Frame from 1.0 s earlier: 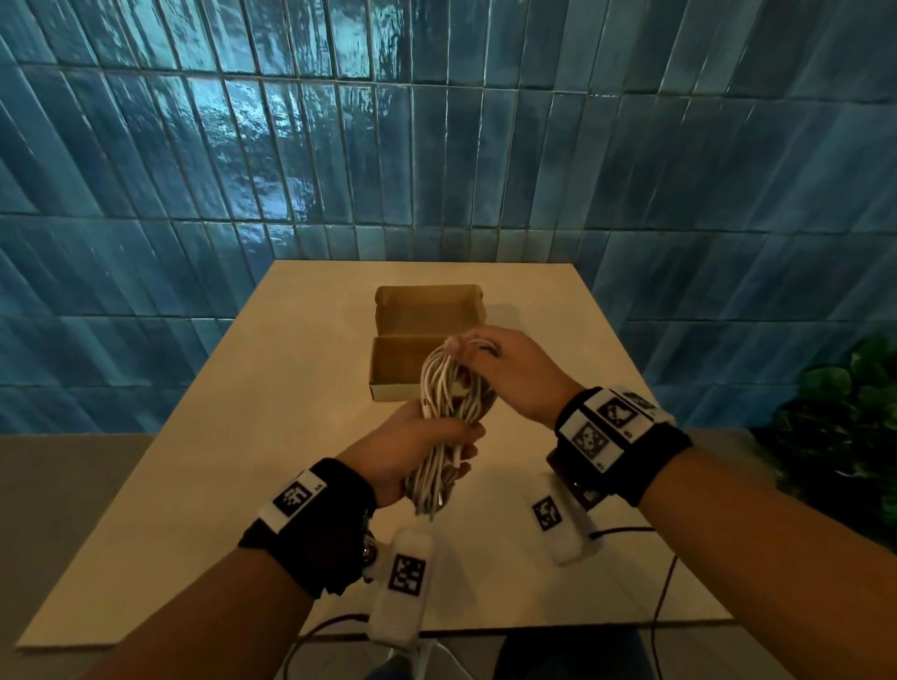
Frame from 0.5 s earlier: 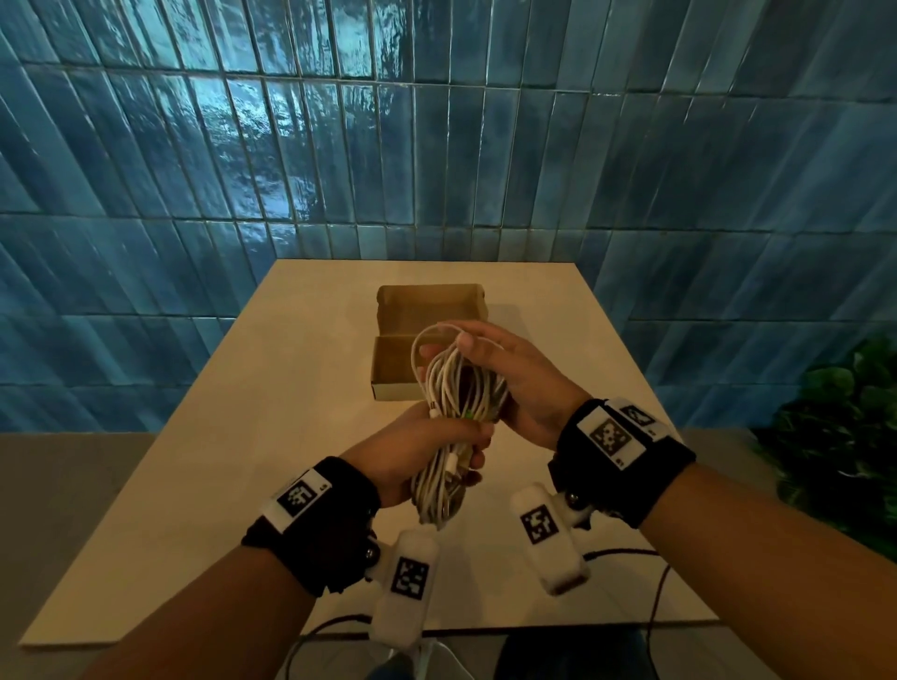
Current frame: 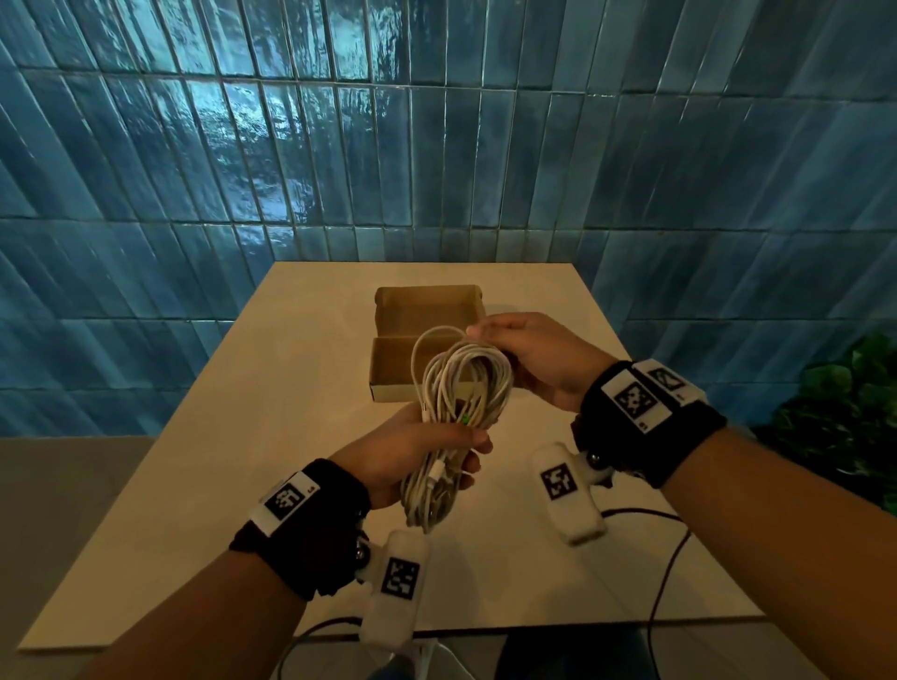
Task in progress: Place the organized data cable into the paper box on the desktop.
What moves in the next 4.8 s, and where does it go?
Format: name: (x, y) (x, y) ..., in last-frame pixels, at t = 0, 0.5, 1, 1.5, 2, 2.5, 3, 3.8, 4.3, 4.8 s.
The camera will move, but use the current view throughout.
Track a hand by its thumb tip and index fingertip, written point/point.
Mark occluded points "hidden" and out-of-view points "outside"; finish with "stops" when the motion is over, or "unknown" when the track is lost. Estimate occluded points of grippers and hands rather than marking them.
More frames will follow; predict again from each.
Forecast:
coiled white data cable bundle: (451, 425) (448, 414) (451, 427) (453, 424) (455, 425) (483, 404) (481, 406) (472, 405) (466, 399) (457, 396)
left hand: (485, 437)/(496, 426) (485, 412)/(490, 405) (495, 432)/(498, 421) (491, 443)/(496, 429) (493, 442)/(498, 423) (480, 396)/(492, 398) (463, 370)/(496, 394) (481, 415)/(486, 399) (468, 405)/(478, 390) (451, 411)/(471, 396)
right hand: (464, 331)/(460, 345) (466, 299)/(446, 319) (443, 342)/(431, 336) (458, 329)/(424, 320) (428, 373)/(440, 347) (470, 344)/(482, 323) (464, 344)/(476, 326) (456, 346)/(471, 333) (448, 343)/(463, 329) (439, 339)/(453, 324)

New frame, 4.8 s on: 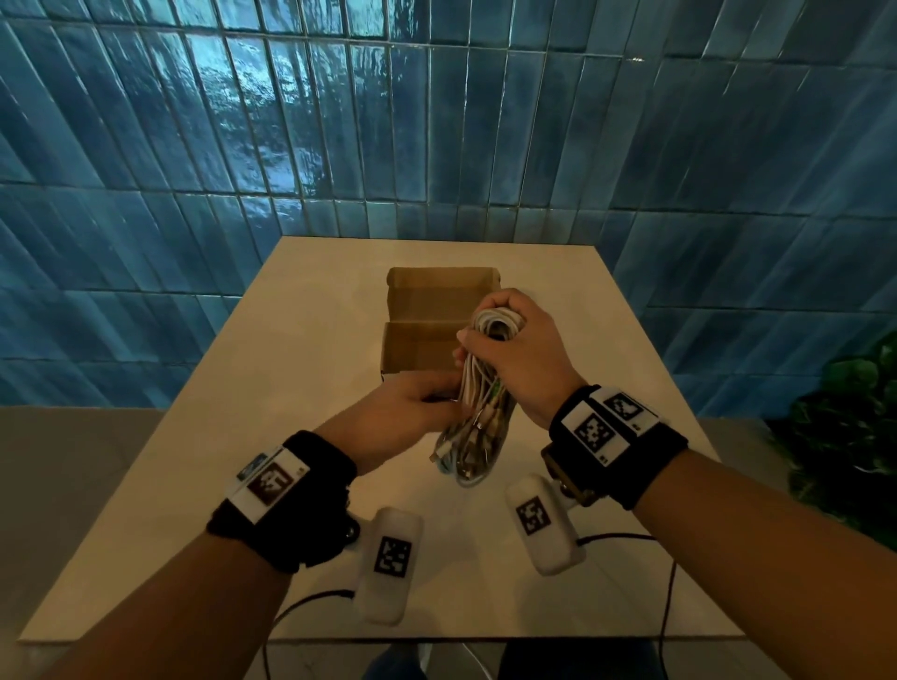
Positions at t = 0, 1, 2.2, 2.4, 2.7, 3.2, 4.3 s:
coiled white data cable bundle: (481, 397) (473, 371) (434, 318) (429, 323) (439, 325) (437, 351) (440, 352)
left hand: (473, 413)/(495, 398) (489, 403)/(496, 370) (458, 309)/(458, 305) (428, 289)/(408, 288) (430, 311)/(423, 300) (426, 359)/(420, 343) (430, 362)/(415, 365)
right hand: (462, 333)/(478, 317) (447, 312)/(465, 295) (433, 364)/(420, 326) (440, 360)/(427, 341) (462, 354)/(453, 339) (456, 366)/(449, 332) (463, 357)/(459, 363)

